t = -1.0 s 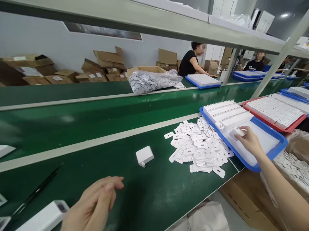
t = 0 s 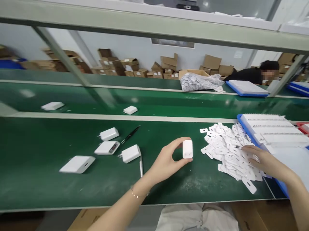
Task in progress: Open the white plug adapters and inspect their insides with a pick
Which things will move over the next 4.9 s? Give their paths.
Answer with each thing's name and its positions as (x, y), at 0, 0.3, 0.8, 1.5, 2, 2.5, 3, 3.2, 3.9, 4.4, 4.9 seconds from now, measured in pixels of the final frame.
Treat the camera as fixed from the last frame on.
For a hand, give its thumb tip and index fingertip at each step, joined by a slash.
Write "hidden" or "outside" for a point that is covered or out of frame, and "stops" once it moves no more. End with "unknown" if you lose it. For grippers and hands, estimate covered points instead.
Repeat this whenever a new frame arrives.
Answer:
white plug adapter: (188, 149) (179, 159) (188, 160) (192, 165) (195, 170) (194, 171) (196, 174) (197, 173) (208, 188) (203, 174) (206, 170)
white slotted end cover: hidden hidden hidden hidden (248, 158) (244, 155) (194, 173) (198, 173) (217, 193) hidden hidden
left hand: (191, 156)/(190, 141) (173, 151)/(179, 149) (178, 154)/(187, 155) (184, 161)/(194, 158) (186, 158)/(198, 162) (186, 161)/(195, 165) (196, 166)/(200, 169) (199, 165)/(201, 169) (204, 178)/(206, 175) (204, 185)/(197, 161) (207, 182)/(198, 159)
right hand: (246, 157)/(239, 151) (246, 154)/(242, 151) (252, 164)/(246, 155) (251, 159)/(250, 156) (243, 161)/(245, 159) (241, 159)/(241, 159) (206, 180)/(194, 163) (205, 182)/(195, 163) (205, 209)/(190, 169) (208, 190)/(207, 156) (220, 188)/(216, 156)

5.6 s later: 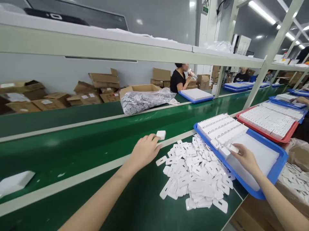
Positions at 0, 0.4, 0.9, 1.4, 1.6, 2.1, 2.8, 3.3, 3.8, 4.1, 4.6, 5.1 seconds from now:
white plug adapter: (161, 135) (170, 131) (163, 173) (168, 200) (170, 202) (173, 224) (168, 228) (175, 230) outside outside (179, 214) (178, 209)
white slotted end cover: hidden hidden hidden (190, 203) (181, 207) outside outside outside outside outside outside outside
left hand: (162, 145)/(163, 142) (173, 132)/(170, 128) (146, 209)/(114, 191) outside outside/(147, 229) outside outside outside outside unknown
right hand: (232, 148)/(233, 145) (231, 150)/(230, 141) (209, 169)/(208, 163) (185, 199)/(178, 185) (178, 214)/(172, 194) outside outside outside outside outside outside/(158, 224) outside/(168, 212)

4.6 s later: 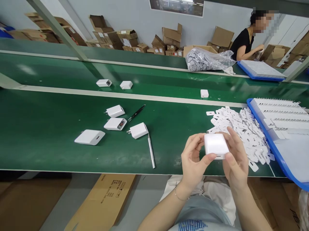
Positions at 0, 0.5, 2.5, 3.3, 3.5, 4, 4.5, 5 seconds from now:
white plug adapter: (204, 94) (204, 94) (198, 103) (165, 151) (169, 143) (170, 139) (186, 146) (195, 138)
white slotted end cover: (219, 157) (216, 151) hidden hidden hidden hidden hidden hidden
white slotted end cover: hidden hidden hidden (210, 115) (196, 133) (188, 139) (199, 151) hidden
left hand: (216, 152)/(208, 135) (213, 143)/(213, 138) unknown
right hand: (223, 151)/(226, 129) (218, 150)/(227, 132) (201, 119)/(192, 102) (209, 117)/(207, 117) (204, 136)/(191, 131) (198, 154)/(184, 139) (202, 151)/(200, 134) (208, 153)/(208, 135)

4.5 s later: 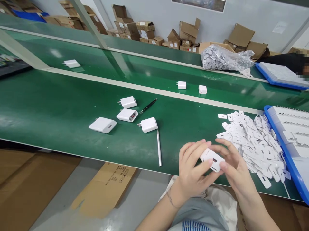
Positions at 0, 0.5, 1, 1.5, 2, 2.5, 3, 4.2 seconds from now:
white plug adapter: (212, 160) (221, 154) (223, 155) (237, 164) outside hidden hidden hidden
white plug adapter: (203, 90) (203, 90) (203, 90) (203, 90) (203, 90) (203, 90) (243, 82) (203, 126)
white plug adapter: (182, 85) (182, 85) (182, 85) (182, 85) (182, 85) (182, 85) (225, 88) hidden
left hand: (216, 167)/(213, 161) (226, 168)/(218, 138) (230, 173)/(219, 142) (245, 183)/(235, 147) unknown
right hand: (218, 161)/(216, 141) (224, 165)/(227, 145) (225, 167)/(227, 152) (249, 166)/(235, 140) outside (289, 101)/(286, 97) (229, 99)/(228, 92) (217, 120)/(213, 114)

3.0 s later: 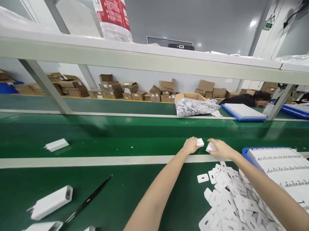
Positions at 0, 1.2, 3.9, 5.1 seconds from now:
white plug adapter: (211, 148) (181, 216) stops
white plug adapter: (199, 142) hidden outside outside
right hand: (208, 153)/(206, 144) (195, 212)/(188, 197) outside outside

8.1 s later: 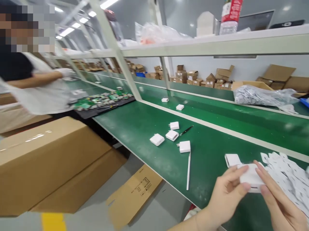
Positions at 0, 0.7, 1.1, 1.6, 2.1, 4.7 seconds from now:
white plug adapter: (251, 177) (259, 184) (259, 187) (264, 197) (282, 208) hidden
left hand: (253, 185)/(250, 168) (254, 189)/(253, 171) (261, 206)/(255, 177) (267, 218)/(256, 180) (272, 194)/(280, 199) (236, 117)/(233, 113)

